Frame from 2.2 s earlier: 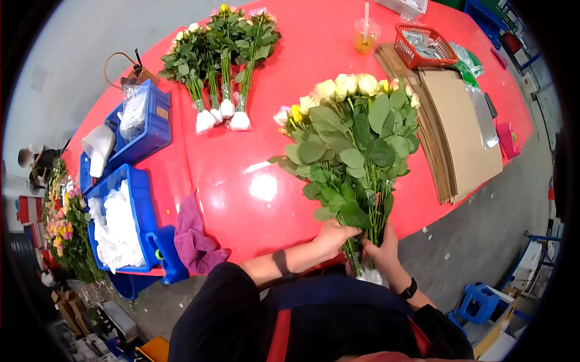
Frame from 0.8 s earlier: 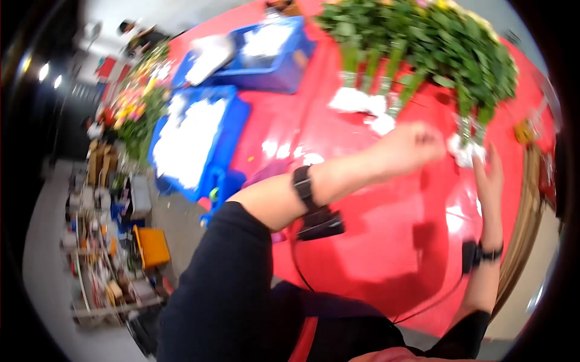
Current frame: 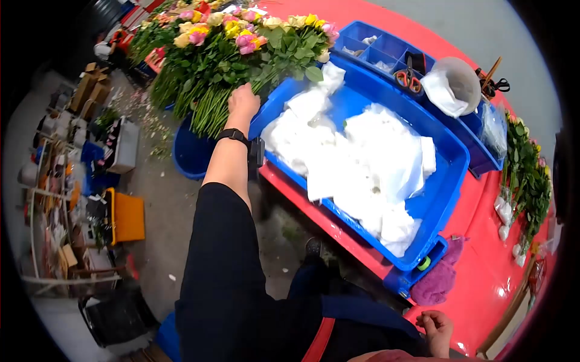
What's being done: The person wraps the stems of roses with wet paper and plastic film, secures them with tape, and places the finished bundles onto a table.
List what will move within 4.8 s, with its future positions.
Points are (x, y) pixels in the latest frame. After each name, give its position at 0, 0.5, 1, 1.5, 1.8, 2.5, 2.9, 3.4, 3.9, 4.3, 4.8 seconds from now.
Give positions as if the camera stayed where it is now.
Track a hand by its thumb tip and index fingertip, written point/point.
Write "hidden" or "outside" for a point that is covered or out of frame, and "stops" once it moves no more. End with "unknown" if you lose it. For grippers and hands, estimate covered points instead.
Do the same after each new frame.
rose bundle: (281, 63) (263, 54) (208, 197) (297, 288) (290, 243) (258, 234) (312, 236) (329, 246) (327, 249) (313, 249) (319, 252)
wet white paper: hidden hidden hidden hidden hidden (399, 225) (401, 224) (397, 221) (390, 210) (381, 205) (376, 198)
left hand: (257, 96)/(249, 89) (262, 80)/(258, 84) (300, 266)/(291, 248) (344, 269)/(331, 271) (329, 202)/(314, 190) (299, 204)/(293, 204) (358, 202)/(350, 195) (378, 217)/(373, 214) (383, 215)/(376, 214) (377, 222)/(366, 225) (364, 198)/(367, 225)
right hand: (427, 317)/(424, 315) (384, 256)/(388, 251) (326, 268)/(333, 259) (387, 238)/(396, 218) (397, 237)/(403, 234) (407, 218)/(405, 216) (421, 214)/(416, 207) (409, 215)/(406, 211) (383, 219)/(393, 208) (378, 233)/(384, 206) (368, 215)/(376, 178)

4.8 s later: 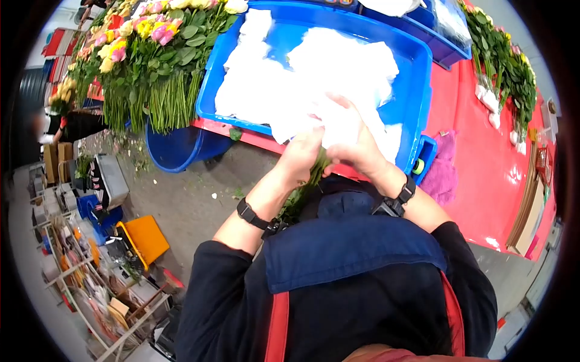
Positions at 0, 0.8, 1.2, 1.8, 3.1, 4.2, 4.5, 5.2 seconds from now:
rose bundle: (301, 192) (243, 186) (238, 186) (263, 183) (229, 180) (337, 226) (325, 232) (356, 264)
wet white paper: (333, 122) (264, 103) (279, 111) (314, 113) (275, 89) (369, 156) (393, 207) (425, 237)
clear plastic sleeve: hidden hidden (314, 97) (326, 110) (278, 106) (366, 161) (389, 209) (422, 239)
left hand: (323, 125)/(338, 150) (253, 113)/(263, 115) (263, 116)/(267, 123) (302, 119)/(307, 124) (261, 98)/(262, 97) (376, 193)/(368, 187) (378, 230)/(370, 223) (407, 263)/(396, 257)
right hand: (328, 142)/(326, 102) (303, 124)/(306, 115) (319, 88)/(319, 88) (327, 117)/(323, 111) (265, 164)/(275, 149) (362, 222)/(363, 217) (414, 203)/(411, 199) (409, 233)/(412, 227)

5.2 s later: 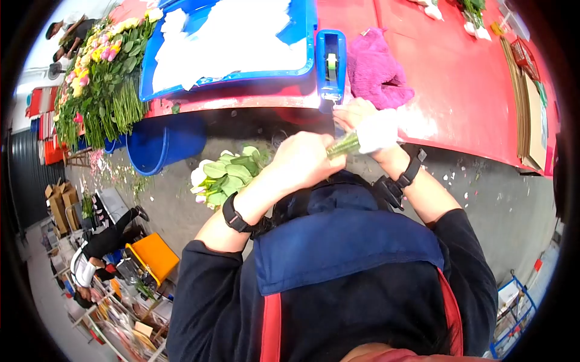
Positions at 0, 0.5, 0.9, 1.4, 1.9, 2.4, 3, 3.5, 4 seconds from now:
rose bundle: (263, 167) (218, 171) (183, 196) (153, 152) outside outside hidden hidden hidden
rose bundle: hidden hidden hidden hidden hidden hidden (118, 83) (119, 78) (112, 69)
wet white paper: (376, 132) (315, 128) (258, 128) (349, 39) outside outside outside stops
clear plastic sleeve: (372, 136) (293, 129) (255, 135) (347, 39) outside outside outside stops
left hand: (341, 156)/(325, 154) (291, 147)/(282, 142) (221, 178)/(215, 179) (213, 135)/(211, 138) (255, 23)/outside (185, 75)/(178, 64) (117, 101)/(115, 100) (122, 95)/(117, 97) (114, 89)/(118, 90)
right hand: (339, 125)/(338, 116) (279, 113)/(278, 125) (249, 154)/(240, 138) (219, 146)/(206, 121) outside outside (428, 16)/(441, 13) (381, 7)/outside (176, 60)/(180, 51)

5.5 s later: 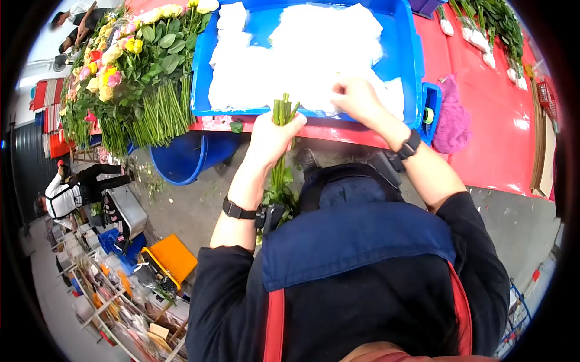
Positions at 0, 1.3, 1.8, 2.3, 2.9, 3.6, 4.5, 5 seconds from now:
rose bundle: (279, 176) (303, 145) (302, 158) (318, 169) (300, 168) (203, 169) (187, 166) (216, 169)
wet white paper: hidden (398, 83) (364, 87) (346, 89) (321, 81) (216, 89) (234, 82) (214, 69)
clear plastic sleeve: hidden hidden hidden hidden hidden (262, 84) (232, 86) (222, 80)
left hand: (304, 119)/(300, 121) (316, 91)/(309, 90) (346, 112)/(337, 114) (338, 93)/(350, 109) (322, 94)/(332, 101) (216, 97)/(220, 98) (239, 102)/(233, 96) (208, 81)/(214, 73)
right hand: (332, 96)/(337, 95) (411, 84)/(402, 77) (374, 99)/(371, 79) (348, 107)/(339, 67) (318, 89)/(306, 89) (269, 79)/(269, 77) (235, 97)/(230, 95) (219, 152)/(221, 138)

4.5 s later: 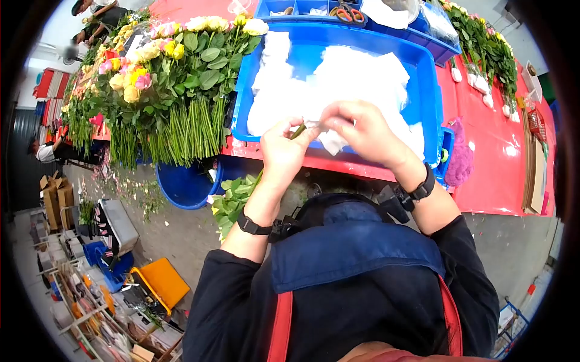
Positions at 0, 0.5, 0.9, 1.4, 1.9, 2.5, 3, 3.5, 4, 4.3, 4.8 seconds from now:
rose bundle: (254, 186) (286, 191) (283, 195) (331, 215) (381, 229) (445, 252) (409, 238) (415, 258) (412, 230) (466, 160) (490, 156)
wet white paper: (313, 110) (295, 93) (318, 105) (373, 150) (439, 207) (472, 226) (457, 196) (461, 222) (464, 203) hidden hidden
clear plastic sleeve: (319, 113) (299, 106) (315, 129) (369, 156) (439, 209) (472, 228) (450, 196) (460, 225) (469, 208) hidden hidden
left hand: (317, 130)/(307, 123) (290, 103)/(293, 97) (311, 147)/(313, 133) (364, 174)/(358, 162) (415, 214)/(406, 209) (453, 238)/(444, 234) (430, 205)/(423, 201) (433, 237)/(424, 233) (435, 209)/(428, 208) (469, 220)/(467, 217) (418, 192)/(422, 180)
right hand: (331, 124)/(326, 121) (285, 175)/(281, 162) (303, 179)/(306, 172) (351, 178)/(352, 176) (448, 181)/(445, 182) (459, 207)/(465, 196) (442, 235)/(438, 238) (450, 208)/(442, 202) (454, 227)/(446, 222) (466, 223)/(468, 215) (471, 207)/(471, 204)

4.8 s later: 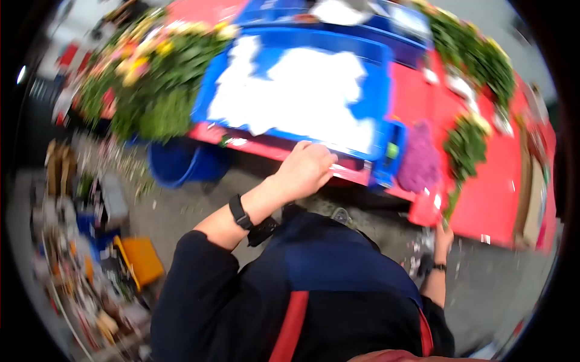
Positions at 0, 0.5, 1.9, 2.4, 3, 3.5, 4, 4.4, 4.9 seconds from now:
rose bundle: (464, 163) (456, 154) stops
rose bundle: hidden (161, 85) (127, 132) (218, 165) (232, 144) (231, 154) (235, 147) (245, 142) (241, 143)
wet white paper: hidden hidden hidden hidden (274, 108) (274, 90) (267, 98) (274, 90) (271, 90)
left hand: (327, 174)/(332, 161) (160, 102)/(161, 103) (168, 163)/(167, 147) (236, 126)/(233, 130) (262, 104)/(257, 104) (273, 114)/(264, 113) (257, 104)/(268, 111) (260, 98)/(270, 105) (266, 98)/(265, 104)
right hand: (439, 223)/(441, 221) (439, 168)/(446, 166) (201, 152)/(203, 135) (269, 116)/(278, 111) (279, 112)/(286, 101) (271, 92)/(272, 76) (260, 100)/(262, 90) (260, 94)/(257, 96) (319, 108)/(325, 103)

